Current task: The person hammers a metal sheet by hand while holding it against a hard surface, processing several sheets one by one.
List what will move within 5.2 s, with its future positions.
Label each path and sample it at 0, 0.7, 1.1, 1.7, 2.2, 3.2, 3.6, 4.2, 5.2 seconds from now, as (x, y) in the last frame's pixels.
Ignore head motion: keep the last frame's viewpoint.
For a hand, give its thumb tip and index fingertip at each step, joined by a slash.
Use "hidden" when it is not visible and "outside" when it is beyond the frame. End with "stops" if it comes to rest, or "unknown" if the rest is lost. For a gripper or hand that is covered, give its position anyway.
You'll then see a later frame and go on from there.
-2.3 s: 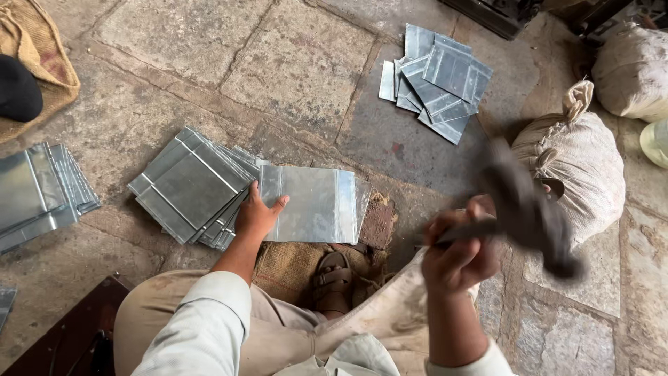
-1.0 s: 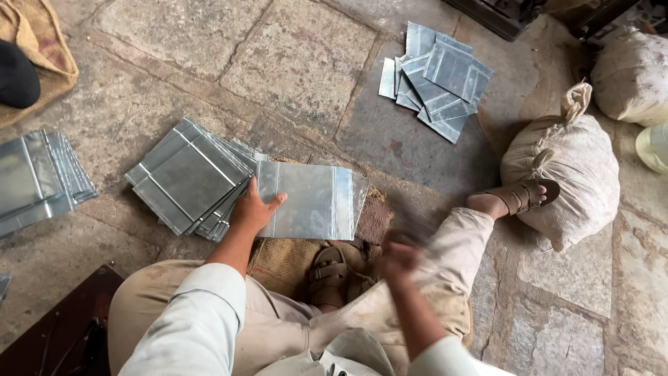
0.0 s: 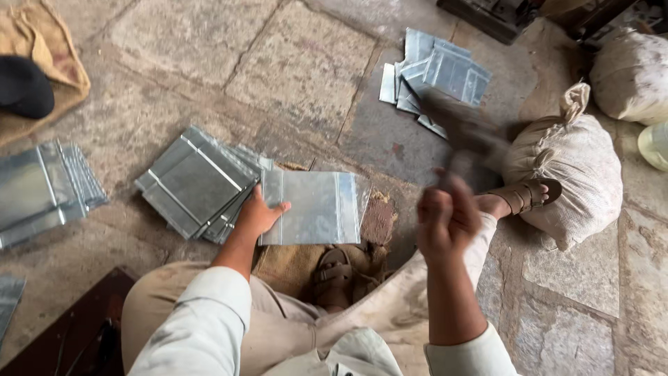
metal hammer: (461, 151) (486, 199) (403, 160) (399, 163) (380, 182) (375, 180) (369, 177) (383, 190) (372, 183)
left hand: (290, 206)/(254, 183) (288, 209)/(251, 182) (289, 213)/(252, 182) (288, 212)/(245, 176) (288, 212)/(245, 178) (289, 211)/(243, 180) (288, 209)/(244, 179) (289, 201)/(249, 180) (283, 188)/(248, 174)
right hand: (432, 206)/(428, 191) (441, 225)/(432, 208) (414, 206)/(408, 196) (407, 204)/(400, 199) (385, 217)/(381, 216) (379, 214)/(380, 208) (373, 208)/(373, 205) (380, 209)/(378, 203) (376, 214)/(378, 210)

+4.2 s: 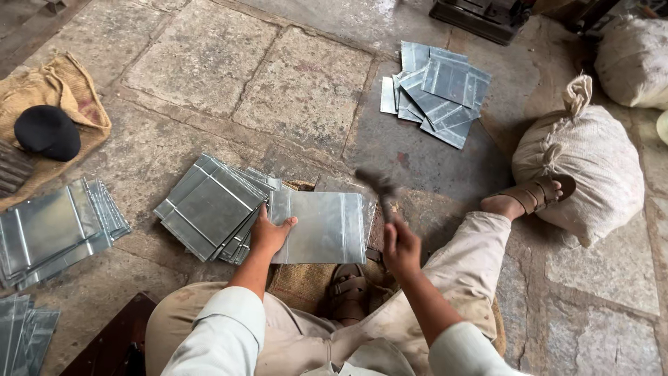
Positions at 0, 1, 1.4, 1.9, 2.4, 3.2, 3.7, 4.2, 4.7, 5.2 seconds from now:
metal hammer: (384, 201) (374, 196) (369, 199) (367, 209) (356, 212) (353, 211) (367, 223) (375, 245) (432, 209) (360, 212)
galvanized metal sheet: (317, 227) (314, 217) (314, 216) (312, 217) (308, 218) (302, 209) (299, 207) (299, 211) (313, 221) (312, 221)
left hand: (296, 220)/(258, 203) (290, 207)/(257, 197) (287, 208)/(258, 199) (283, 208)/(256, 201) (282, 209)/(256, 203) (273, 202)/(253, 206) (269, 202)/(251, 207) (267, 201)/(250, 205) (283, 205)/(263, 204) (283, 206)/(261, 203)
right hand: (382, 220)/(380, 214) (380, 225)/(383, 221) (377, 229)/(379, 221) (372, 226)/(372, 223) (370, 225)/(373, 225) (367, 234)/(370, 232) (374, 249)/(375, 245) (383, 263)/(385, 264) (415, 230)/(410, 230) (373, 230)/(373, 223)

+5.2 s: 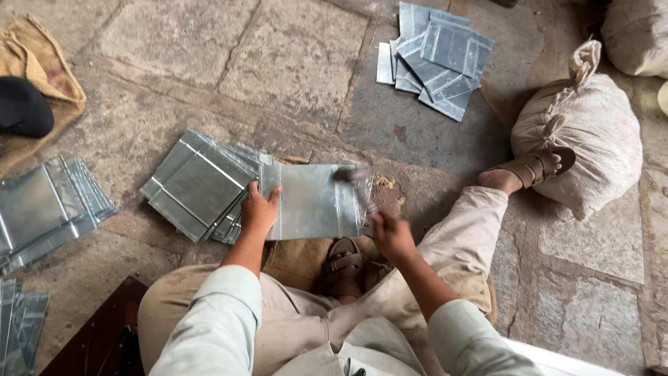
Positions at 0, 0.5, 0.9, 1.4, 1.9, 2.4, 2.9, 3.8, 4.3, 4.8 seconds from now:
metal hammer: (361, 193) (375, 197) (394, 240) (388, 241) (397, 245) (402, 245) (397, 243) (482, 191) (351, 205) (356, 224)
galvanized metal sheet: (310, 201) (305, 200) (306, 190) (450, 50) stops
galvanized metal sheet: (195, 185) (195, 185) (195, 185) (195, 185) (195, 185) (206, 184) (200, 179) (288, 189) (289, 187) (295, 187)
left hand: (281, 188)/(258, 184) (273, 188)/(256, 188) (261, 191)/(267, 195) (433, 148)/(423, 144) (244, 182)/(243, 183) (192, 202)/(182, 219) (175, 185)/(164, 190) (270, 191)/(247, 198) (273, 188)/(241, 194) (275, 188)/(247, 194)
right hand: (375, 212)/(374, 205) (382, 221)/(382, 228) (391, 253)/(387, 263) (384, 255)/(384, 262) (393, 255)/(390, 263) (401, 247)/(391, 253) (393, 247)/(385, 253) (456, 226)/(468, 208) (366, 231)/(366, 224) (363, 245)/(367, 239)

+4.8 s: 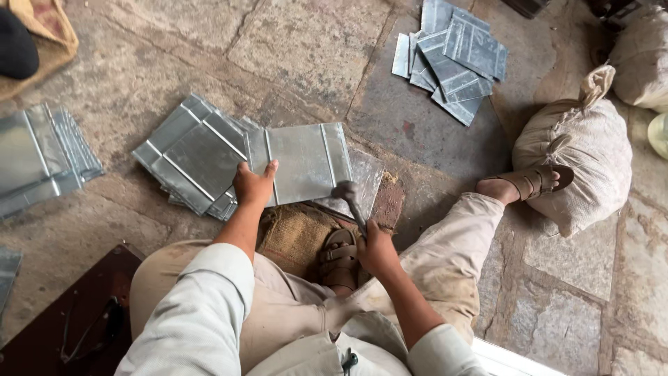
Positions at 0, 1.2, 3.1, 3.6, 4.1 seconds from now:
metal hammer: (355, 210) (355, 211) (375, 190) (354, 210) (426, 238)
galvanized metal sheet: (299, 163) (300, 165) (306, 170) stops
left hand: (276, 161)/(244, 163) (278, 161)/(246, 163) (286, 168)/(255, 160) stops
right hand: (359, 232)/(363, 226) (363, 226)/(366, 222) (376, 214)/(377, 222) (372, 219)/(375, 224) (399, 240)/(389, 233)

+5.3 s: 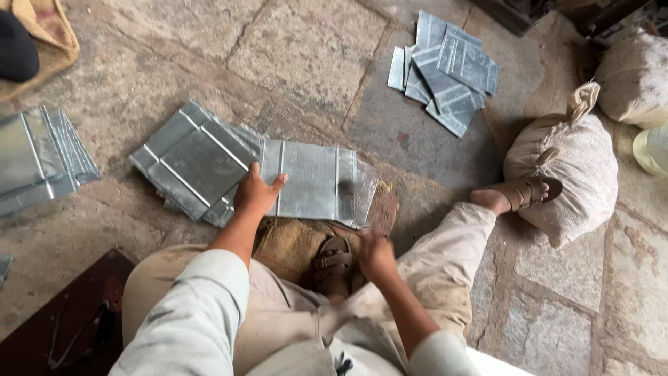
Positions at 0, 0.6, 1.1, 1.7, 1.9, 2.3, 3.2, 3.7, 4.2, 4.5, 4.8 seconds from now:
metal hammer: (352, 211) (350, 208) (439, 239) (443, 232) (360, 179) (462, 236) (444, 120) (393, 151) (359, 187) (563, 156) (355, 192)
right hand: (368, 222)/(369, 233) (361, 222)/(361, 230) (419, 234)/(407, 226) (408, 220)/(397, 219) (374, 203)/(372, 213) (417, 231)/(405, 225) (435, 170)/(423, 181) (392, 191)/(391, 203) (366, 206)/(371, 212) (471, 184)/(458, 181) (370, 208)/(372, 212)

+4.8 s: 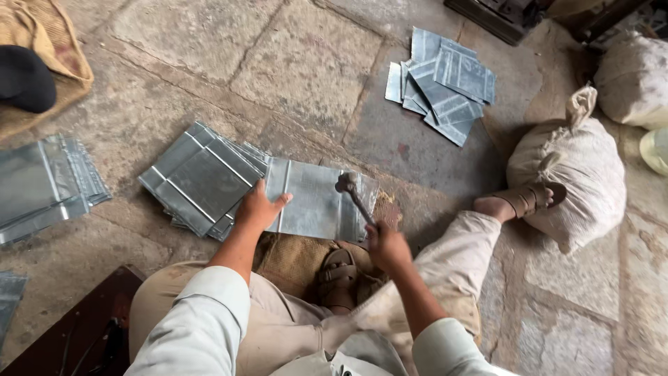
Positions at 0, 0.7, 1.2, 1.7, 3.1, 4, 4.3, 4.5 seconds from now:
metal hammer: (357, 202) (371, 198) (437, 190) (465, 156) (361, 182) (373, 198) (389, 187) (486, 175)
galvanized metal sheet: (312, 198) (312, 197) (313, 196) (315, 198) (314, 198) (310, 189) (303, 185) (298, 185)
left hand: (291, 194)/(261, 176) (291, 193)/(260, 177) (291, 194)/(262, 179) (291, 195)/(262, 177) (292, 195)/(262, 177) (287, 186)/(261, 175) (274, 179)/(253, 171) (269, 178)/(253, 170)
right hand: (372, 216)/(375, 220) (369, 198)/(372, 205) (408, 199)/(394, 198) (438, 183)/(418, 183) (374, 186)/(372, 203) (376, 219)/(376, 222) (391, 212)/(388, 224) (463, 216)/(460, 196)

